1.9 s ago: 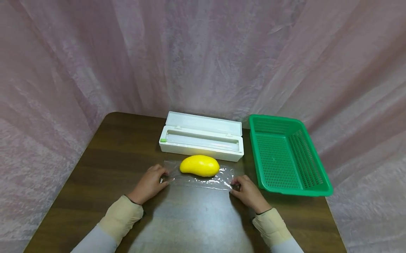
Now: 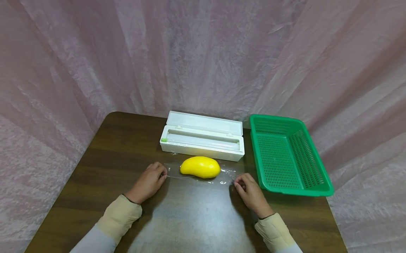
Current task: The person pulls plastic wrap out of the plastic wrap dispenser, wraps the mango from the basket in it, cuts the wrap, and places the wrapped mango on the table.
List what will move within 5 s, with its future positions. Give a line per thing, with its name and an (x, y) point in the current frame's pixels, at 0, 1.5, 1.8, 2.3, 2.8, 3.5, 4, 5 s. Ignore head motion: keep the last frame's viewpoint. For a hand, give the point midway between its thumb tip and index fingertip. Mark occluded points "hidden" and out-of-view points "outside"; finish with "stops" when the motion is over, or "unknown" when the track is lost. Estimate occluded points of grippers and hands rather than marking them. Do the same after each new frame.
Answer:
left hand: (165, 176) (167, 166) (168, 165) (169, 165) (169, 164) (167, 162) (192, 169) (197, 165)
right hand: (233, 183) (232, 177) (231, 177) (230, 177) (233, 174) (233, 173) (233, 172) (221, 168)

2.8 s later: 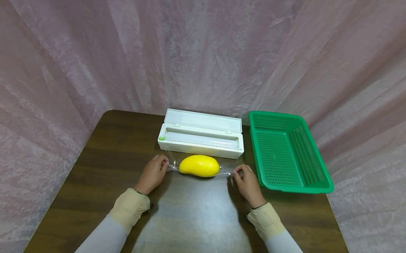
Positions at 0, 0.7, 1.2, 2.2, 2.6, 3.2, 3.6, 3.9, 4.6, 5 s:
left hand: (167, 163) (165, 161) (190, 167) (196, 163) (196, 163) (196, 163) (195, 163) (195, 163) (193, 159) (193, 169)
right hand: (232, 172) (232, 170) (232, 170) (220, 166) (207, 165) (206, 165) (206, 165) (205, 165) (205, 163) (205, 161)

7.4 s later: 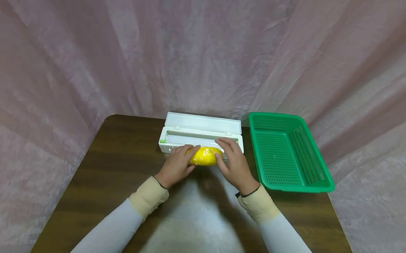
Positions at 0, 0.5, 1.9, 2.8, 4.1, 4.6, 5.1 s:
yellow mango: (203, 156) (203, 156) (201, 150) (202, 149) (202, 145) stops
clear plastic wrap sheet: (203, 155) (202, 154) (201, 149) (202, 148) (202, 145) stops
left hand: (196, 156) (196, 155) (196, 150) (199, 151) (197, 144) stops
right hand: (214, 148) (201, 165) (204, 150) (204, 149) (203, 146) (206, 144) (208, 142)

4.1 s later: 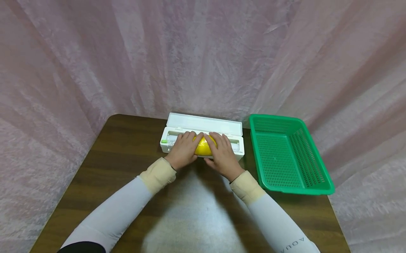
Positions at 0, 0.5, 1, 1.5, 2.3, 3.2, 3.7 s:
yellow mango: (203, 145) (204, 146) (205, 143) (205, 140) (207, 133) (207, 127) (207, 123)
clear plastic wrap sheet: (203, 145) (204, 146) (205, 143) (205, 141) (207, 136) (207, 132) (207, 130)
left hand: (198, 144) (198, 143) (197, 143) (197, 140) (200, 132) (200, 125) (198, 124)
right hand: (203, 147) (207, 145) (208, 142) (209, 139) (210, 132) (210, 127) (210, 124)

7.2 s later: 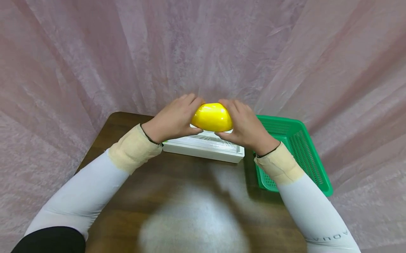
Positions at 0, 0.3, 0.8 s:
yellow mango: (211, 117) (211, 126) (208, 144)
clear plastic wrap sheet: (209, 128) (209, 132) (208, 144)
left hand: (201, 119) (200, 128) (197, 144)
right hand: (215, 119) (216, 127) (213, 146)

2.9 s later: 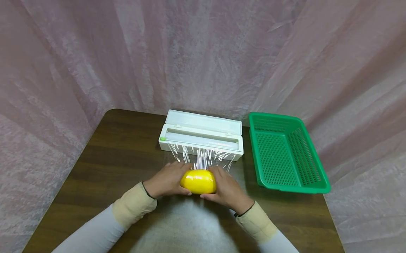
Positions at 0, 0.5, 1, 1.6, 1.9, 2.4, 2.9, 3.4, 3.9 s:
yellow mango: (198, 181) (197, 179) (198, 176) (198, 173) (198, 172) (199, 171) (199, 169) (200, 169) (201, 167)
left hand: (190, 181) (189, 179) (188, 177) (187, 171) (188, 169) (194, 171) (194, 170) stops
right hand: (202, 182) (202, 181) (203, 177) (204, 173) (204, 172) (205, 170) (212, 162) (219, 161) (220, 155)

